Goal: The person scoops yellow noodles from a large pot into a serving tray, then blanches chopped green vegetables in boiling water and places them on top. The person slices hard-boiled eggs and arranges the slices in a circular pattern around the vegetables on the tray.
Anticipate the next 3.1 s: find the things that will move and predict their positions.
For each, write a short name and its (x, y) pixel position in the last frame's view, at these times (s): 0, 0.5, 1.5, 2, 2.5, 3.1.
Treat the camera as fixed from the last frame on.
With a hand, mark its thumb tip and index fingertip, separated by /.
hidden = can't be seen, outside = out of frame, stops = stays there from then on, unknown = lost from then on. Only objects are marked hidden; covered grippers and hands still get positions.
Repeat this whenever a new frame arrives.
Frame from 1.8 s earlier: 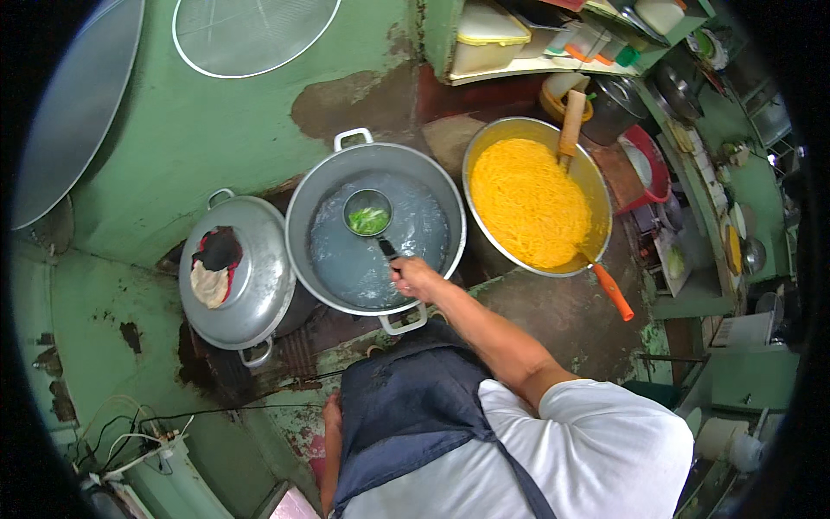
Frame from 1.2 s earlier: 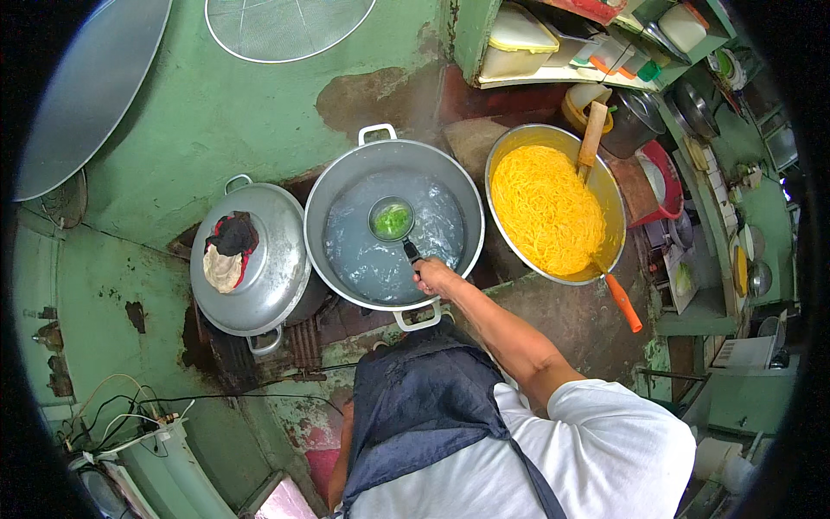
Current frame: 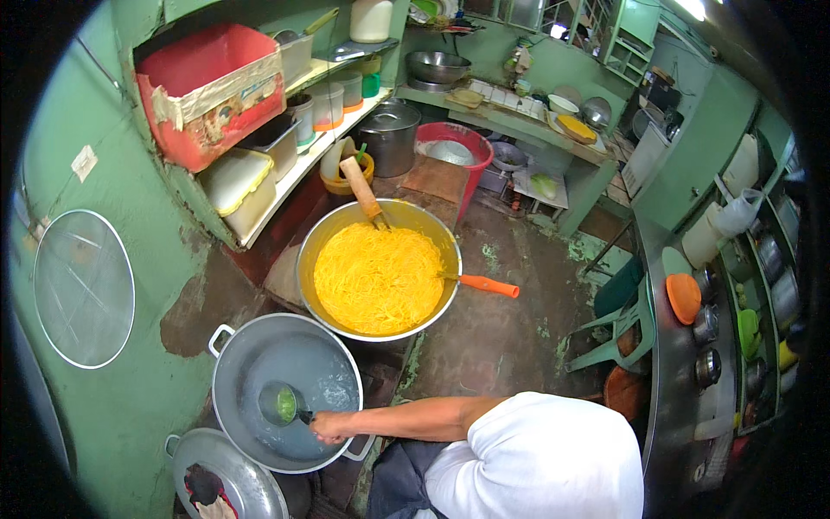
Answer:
small mesh strainer with black handle: (280, 404) (277, 404) (311, 395) (316, 398) stops
portion of chopped green vegetables: (285, 405) (284, 406) (311, 397) (320, 400) stops
left hand: (345, 463)/(350, 462) (362, 512)/(368, 508) (383, 512)/(386, 508) (380, 505)/(384, 502) outside (424, 498)/(422, 495)
right hand: (313, 425)/(321, 429) (314, 425)/(321, 430) (367, 406)/(371, 411) (364, 404)/(375, 412) (364, 407)/(374, 413) (360, 409)/(364, 412)

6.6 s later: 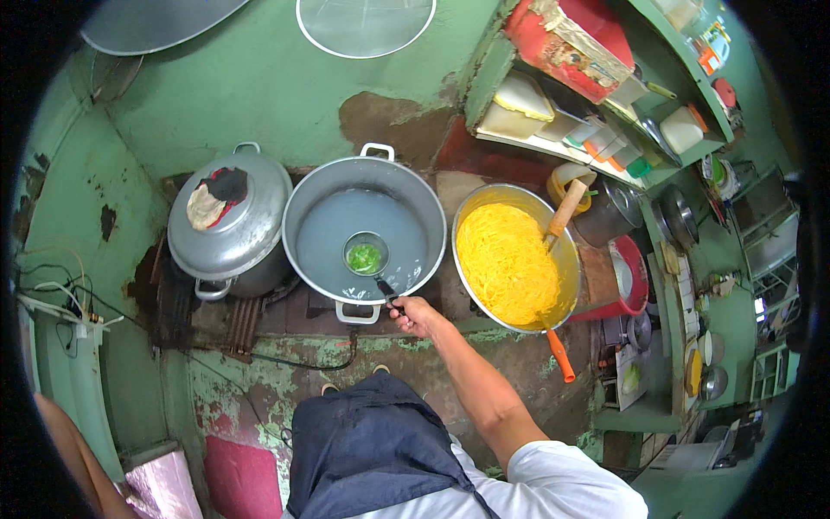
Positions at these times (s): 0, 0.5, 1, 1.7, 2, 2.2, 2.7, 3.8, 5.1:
portion of chopped green vegetables: (363, 258) (371, 262) (378, 260) (379, 260) (379, 260) (378, 260) (377, 260) (379, 261) (366, 238)
right hand: (394, 301)/(392, 306) (392, 298)/(393, 305) (384, 291)/(385, 296) (393, 297)/(392, 303) (394, 298)/(394, 303) (394, 297)/(393, 303) (395, 297)/(393, 302) (391, 297)/(390, 300) (381, 321)/(383, 327)

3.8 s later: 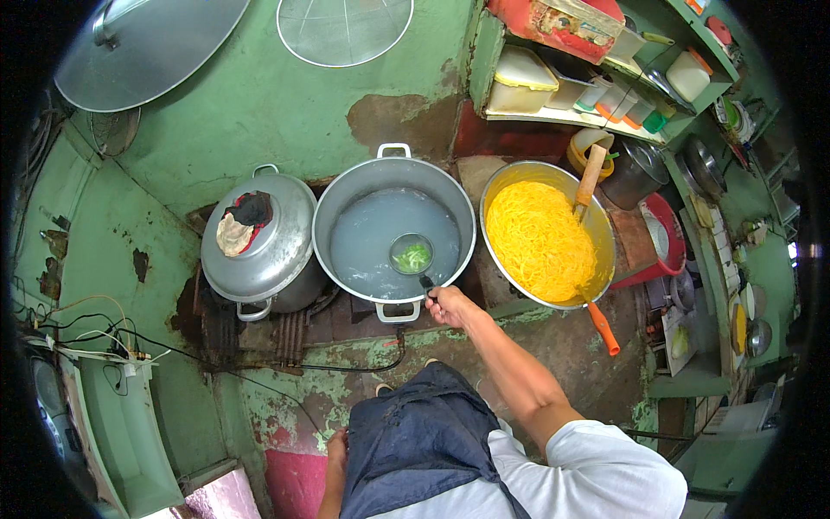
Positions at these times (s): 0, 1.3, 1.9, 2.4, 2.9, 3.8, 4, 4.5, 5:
small mesh strainer with black handle: (411, 254) (388, 245) (381, 242) (372, 233) (369, 244) (619, 191) (677, 183) (752, 315) (757, 342)
portion of chopped green vegetables: (412, 258) (394, 238) (388, 243) (380, 239) (377, 257) (659, 214) (709, 211) (752, 322) (752, 345)
left hand: (344, 429)/(348, 429) (348, 421)/(356, 421) (350, 430)/(355, 428) (349, 423)/(355, 425) (375, 402)/(380, 405) (518, 350)/(515, 355) (551, 332)/(546, 337) (603, 286)/(598, 291) (676, 296)/(669, 302)
right hand: (429, 291)/(428, 295) (423, 316)/(425, 322) (410, 305)/(416, 315) (403, 305)/(408, 319) (403, 310)/(408, 325) (641, 290)/(633, 290) (691, 263)/(690, 263) (745, 326)/(746, 327) (742, 353)/(739, 356)

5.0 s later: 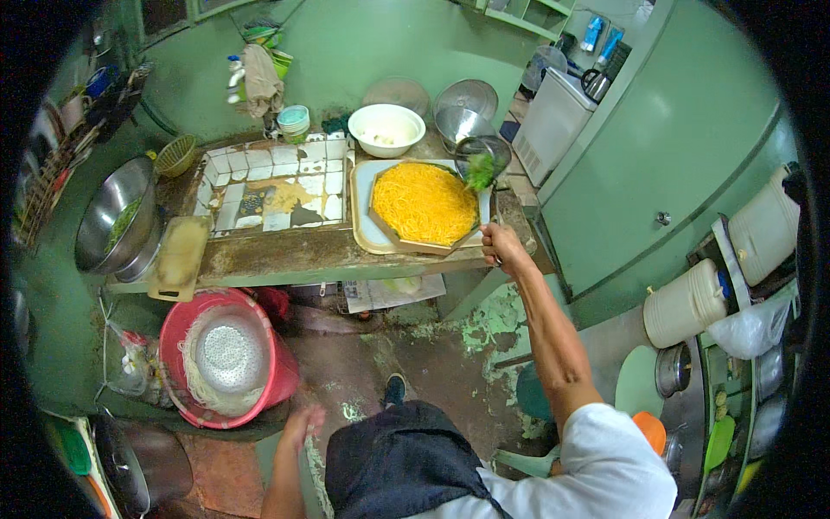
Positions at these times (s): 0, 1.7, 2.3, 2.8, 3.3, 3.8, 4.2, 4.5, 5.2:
small mesh strainer with black handle: (481, 158) (103, 233) (117, 217) stops
portion of chopped green vegetables: (480, 171) (427, 195) stops
small kitchen knife: (478, 140) (478, 140) (478, 140) (473, 143) (460, 193) (453, 223) (461, 191) (452, 189) (435, 196)
left hand: (308, 407)/(317, 408) (253, 348)/(261, 347) (269, 231)/(280, 242) (330, 232)/(338, 245) (315, 203)/(323, 215) (313, 214)/(323, 225) (323, 214)/(331, 225) (326, 219)/(333, 229) (336, 209)/(344, 217)
right hand: (484, 238)/(485, 251) (111, 240)/(115, 235) (442, 173)/(444, 177) (479, 148)/(479, 142) (473, 210)/(470, 204) (473, 243)/(472, 237) (469, 201)/(468, 197) (465, 196)/(462, 193) (451, 212)/(453, 209)

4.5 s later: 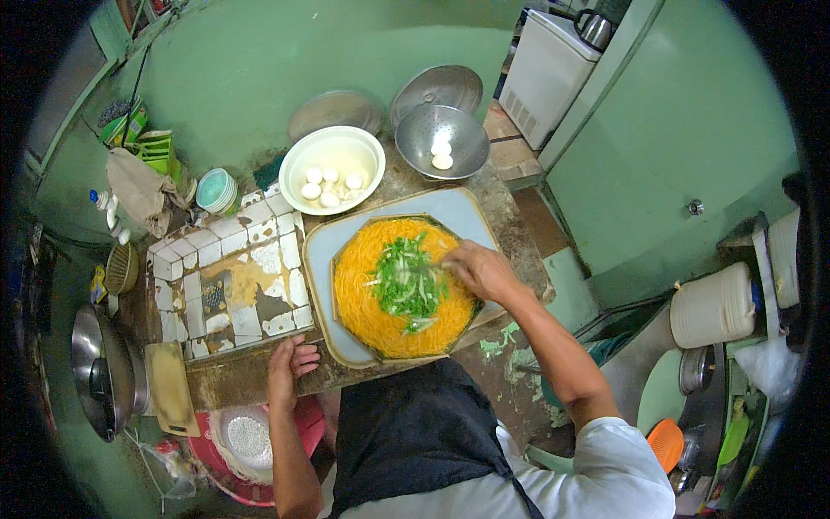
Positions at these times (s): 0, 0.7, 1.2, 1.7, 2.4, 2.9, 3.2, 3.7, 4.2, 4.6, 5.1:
small kitchen knife: (438, 266) (410, 299) (416, 294) (452, 276) (455, 272) (408, 266) (390, 276) (379, 317) (455, 303) (463, 285) (424, 321)
left hand: (288, 341)/(303, 338) (296, 326)/(310, 324) (340, 296)/(340, 297) (351, 284)/(348, 284) (367, 256)/(366, 251) (359, 268)/(352, 266) (326, 284)/(322, 279) (241, 321)/(239, 312) (256, 307)/(258, 298) (262, 316)/(264, 307) (271, 316)/(274, 307)
right hand: (458, 265)/(454, 258) (441, 311)/(444, 299) (446, 305)/(446, 295) (462, 293)/(460, 282) (464, 290)/(462, 277) (432, 288)/(434, 275) (421, 301)/(423, 288) (415, 337)/(418, 318) (463, 323)/(467, 315) (474, 300)/(475, 293) (434, 346)/(433, 332)

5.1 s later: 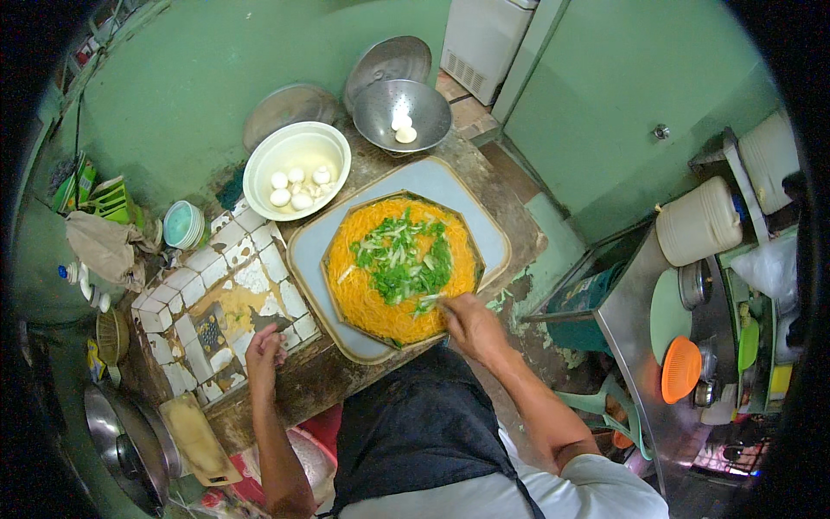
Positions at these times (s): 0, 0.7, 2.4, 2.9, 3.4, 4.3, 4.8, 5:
small kitchen knife: (436, 298) (464, 298) (468, 314) (422, 336) (398, 318) (399, 282) (436, 236) (440, 234)
left hand: (274, 336)/(274, 327) (283, 340)/(284, 329) (291, 334)/(294, 322) (289, 332)/(292, 322) (287, 335)/(291, 324) (286, 331)/(290, 322) (294, 320)/(297, 311) (296, 321)/(299, 312)
right hand: (448, 320)/(442, 307) (484, 311)/(479, 296) (484, 330)/(480, 315) (452, 345)/(441, 331) (426, 335)/(419, 321) (420, 299)/(409, 283) (460, 248)/(453, 237) (461, 237)/(452, 227)

